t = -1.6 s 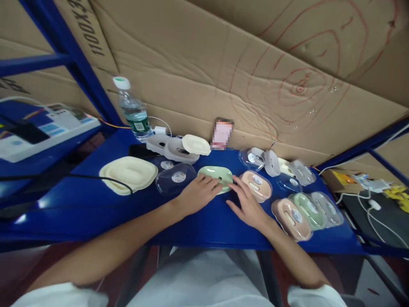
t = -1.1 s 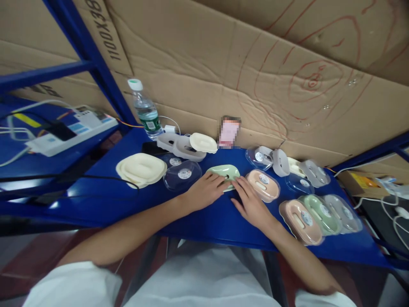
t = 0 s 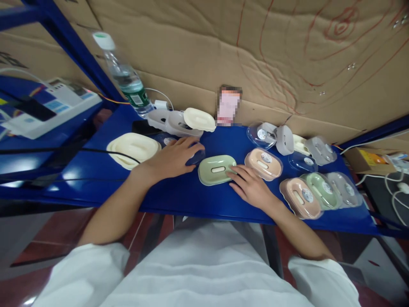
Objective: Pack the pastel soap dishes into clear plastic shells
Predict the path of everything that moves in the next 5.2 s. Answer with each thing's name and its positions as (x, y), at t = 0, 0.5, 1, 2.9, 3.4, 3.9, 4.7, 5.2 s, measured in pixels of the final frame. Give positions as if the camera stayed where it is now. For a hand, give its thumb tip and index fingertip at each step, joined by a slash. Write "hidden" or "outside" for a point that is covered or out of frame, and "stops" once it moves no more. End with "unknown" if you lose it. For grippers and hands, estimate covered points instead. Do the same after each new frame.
green slotted soap dish insert: (217, 169) (223, 170) (224, 169) hidden (358, 188) stops
clear plastic shell with sticker: (185, 153) (224, 168) (225, 167) hidden (360, 186) stops
grey slotted soap dish insert: (284, 140) (284, 140) (284, 140) (284, 140) (284, 140) (284, 140) (286, 133) (228, 161)
left hand: (193, 162)/(203, 151) (227, 181)/(235, 159) (222, 181)/(232, 160) (225, 185)/(236, 157) (223, 183)/(234, 178) (223, 184)/(229, 181) (222, 182)/(229, 179) (222, 171)/(229, 165)
right hand: (232, 184)/(223, 174) (234, 181)/(228, 165) (238, 178)/(229, 165) unknown

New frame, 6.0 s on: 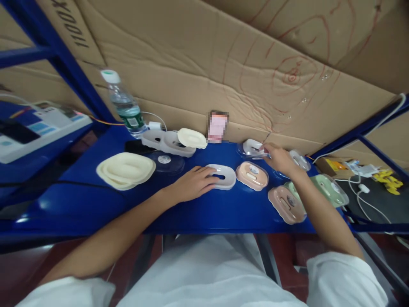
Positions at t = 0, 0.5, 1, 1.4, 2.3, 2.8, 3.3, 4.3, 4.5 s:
grey slotted soap dish insert: (220, 177) (218, 176) (222, 184) (237, 202) (214, 176) (214, 173) (213, 174) (220, 186) (218, 183)
cream soap dish base: (192, 138) (193, 137) (205, 152) (217, 182) (214, 190) (214, 186) (213, 186) hidden hidden
clear plastic shell with sticker: (254, 151) (257, 171) (263, 168) (268, 166) (268, 166) hidden hidden (221, 185) (219, 182)
left hand: (214, 183)/(219, 180) (193, 149)/(197, 139) (201, 163)/(204, 157) (207, 191)/(214, 184) (205, 189)/(214, 167) (207, 186)/(210, 160) (206, 188)/(211, 163) (214, 201)/(218, 165) (213, 202)/(218, 165)
right hand: (264, 156)/(259, 149) (264, 177)/(256, 168) (225, 198)/(219, 190) (241, 215)/(237, 206) (236, 181)/(227, 174) (238, 177)/(232, 169) (232, 181)/(223, 173) (220, 165)/(218, 170) (221, 163)/(217, 163)

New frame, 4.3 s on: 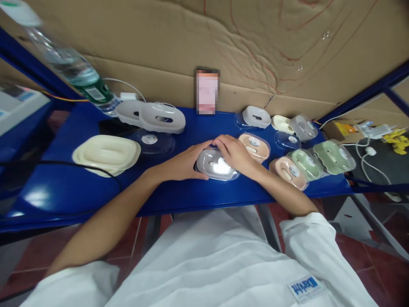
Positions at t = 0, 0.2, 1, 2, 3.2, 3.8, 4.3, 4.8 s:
grey slotted soap dish insert: (216, 164) (214, 161) (211, 155) (234, 154) hidden (242, 153) stops
clear plastic shell with sticker: (217, 163) (215, 160) (211, 153) (234, 152) hidden (243, 150) stops
grey slotted soap dish insert: (256, 117) (256, 117) (256, 117) (256, 117) (207, 140) (206, 142) (209, 140) (205, 129)
cream soap dish base: (282, 125) (282, 125) (282, 125) (282, 125) (282, 125) (278, 122) (273, 120) (231, 183)
clear plastic shell with sticker: (247, 120) (247, 120) (247, 120) (247, 120) (203, 153) (214, 132) stops
left hand: (211, 180)/(213, 140) (210, 181)/(213, 141) (210, 172)/(209, 139) (208, 166)/(214, 145) (205, 156)/(206, 139) (207, 158)/(202, 142) (209, 158)/(204, 141) (207, 149)/(200, 131)
right hand: (214, 140)/(212, 146) (215, 138)/(211, 139) (210, 168)/(207, 142) (233, 169)/(230, 141) (213, 156)/(200, 154) (275, 125)/(275, 121) (265, 123)/(268, 120) (228, 202)/(225, 195)

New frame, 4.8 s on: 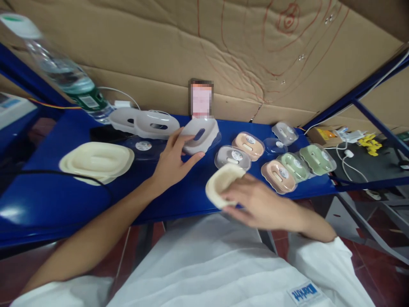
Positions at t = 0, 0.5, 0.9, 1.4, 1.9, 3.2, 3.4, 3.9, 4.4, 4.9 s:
grey slotted soap dish insert: (199, 135) (195, 175) (202, 178) (207, 173) (207, 173) (233, 158) (227, 164) (210, 162) stops
cream soap dish base: (226, 185) (208, 183) hidden hidden hidden hidden hidden hidden hidden hidden
clear plastic shell with sticker: (276, 146) (276, 146) (276, 146) (276, 146) (276, 146) (283, 141) (243, 170) (211, 159) (206, 159) (207, 159)
clear plastic shell with sticker: (208, 140) (208, 140) (208, 140) (208, 140) (195, 145) (187, 145) stops
left hand: (202, 154)/(195, 137) (192, 200)/(190, 180) (200, 198)/(198, 180) (210, 158)/(212, 141) (201, 149)/(201, 137) (218, 169)/(221, 166) (215, 174)/(221, 164) (206, 174)/(206, 151) (205, 172)/(203, 145) (205, 173)/(204, 147)
right hand: (222, 203)/(220, 197) (215, 193)/(210, 183) (219, 190)/(210, 174) (218, 187)/(211, 176) (218, 186)/(212, 169) (274, 159)/(283, 119) (240, 184)/(240, 147) (207, 173)/(212, 143) (199, 172)/(202, 151) (200, 175)/(199, 151)

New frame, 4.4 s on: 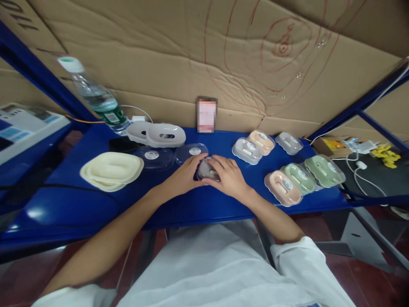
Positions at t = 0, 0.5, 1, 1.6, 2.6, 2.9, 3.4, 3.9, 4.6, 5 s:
grey slotted soap dish insert: (247, 151) (247, 151) (246, 151) (266, 146) stops
clear plastic shell with sticker: (248, 148) (248, 148) (247, 149) (267, 144) stops
grey slotted soap dish insert: (210, 171) (210, 172) (219, 174) (241, 155) (248, 149) (253, 153) stops
clear plastic shell with sticker: (210, 169) (210, 169) (220, 171) (242, 153) (249, 147) (254, 151) stops
clear plastic shell with sticker: (191, 153) (191, 153) (191, 153) (191, 153) (191, 153) (191, 153) (203, 163) (212, 167) (224, 162) (225, 159)
grey slotted soap dish insert: (166, 135) (166, 135) (166, 135) (166, 135) (166, 131) (169, 132) (200, 150) (197, 148) stops
cream soap dish base: (116, 169) (116, 169) (116, 169) (116, 169) (116, 169) (116, 169) (116, 169) (117, 166) (209, 189) (221, 187)
pink soap dish in clear shell: (261, 142) (261, 142) (261, 142) (272, 144) (282, 144) stops
left hand: (209, 181)/(207, 155) (208, 182)/(208, 157) (209, 180)/(213, 162) (235, 161)/(243, 155) (168, 143)/(168, 134) (169, 140)/(170, 136) (199, 157)/(200, 153) (157, 171)/(154, 148) (213, 196)/(213, 185) (199, 180)/(198, 160)
right hand: (202, 181)/(207, 161) (203, 184)/(203, 161) (236, 159)/(231, 148) (267, 146)/(270, 137) (248, 154)/(253, 138) (225, 168)/(222, 149) (216, 174)/(212, 165) (212, 179)/(210, 169) (227, 170)/(223, 159) (227, 168)/(219, 159)

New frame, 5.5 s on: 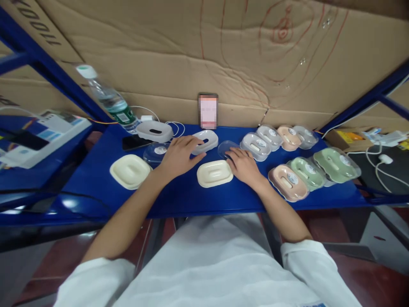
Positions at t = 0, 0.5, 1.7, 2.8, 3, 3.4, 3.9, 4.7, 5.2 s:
clear plastic shell with sticker: (229, 150) (229, 149) (230, 153) (215, 158) (226, 144) (227, 138) stops
grey slotted soap dish insert: (203, 142) (218, 165) (199, 157) (215, 160) (225, 146) (226, 140) stops
grey slotted soap dish insert: (155, 130) (155, 130) (155, 130) (155, 130) (155, 130) (155, 130) (158, 132) (223, 156) (208, 161)
cream soap dish base: (215, 173) (215, 173) (196, 170) hidden hidden hidden hidden hidden hidden
cream soap dish base: (131, 171) (131, 171) (131, 171) (131, 171) (131, 172) (194, 171) (214, 159) (221, 165) (209, 171)
clear plastic shell with sticker: (159, 153) (159, 153) (159, 153) (159, 153) (159, 153) (159, 153) (159, 153) (177, 168) (178, 152)
left hand: (203, 152)/(203, 144) (212, 176)/(213, 173) (196, 168)/(196, 163) (199, 163)/(199, 140) (152, 174)/(142, 160) (185, 183)/(194, 173) (161, 139)/(162, 137) (180, 179)/(188, 155) (178, 150)/(172, 143)
right hand: (228, 161)/(224, 154) (238, 155)/(233, 144) (228, 162)/(231, 152) (219, 170)/(214, 152) (227, 156)/(230, 139) (204, 197)/(196, 178) (218, 176)/(214, 167) (231, 167)/(224, 161) (218, 176)/(210, 162)

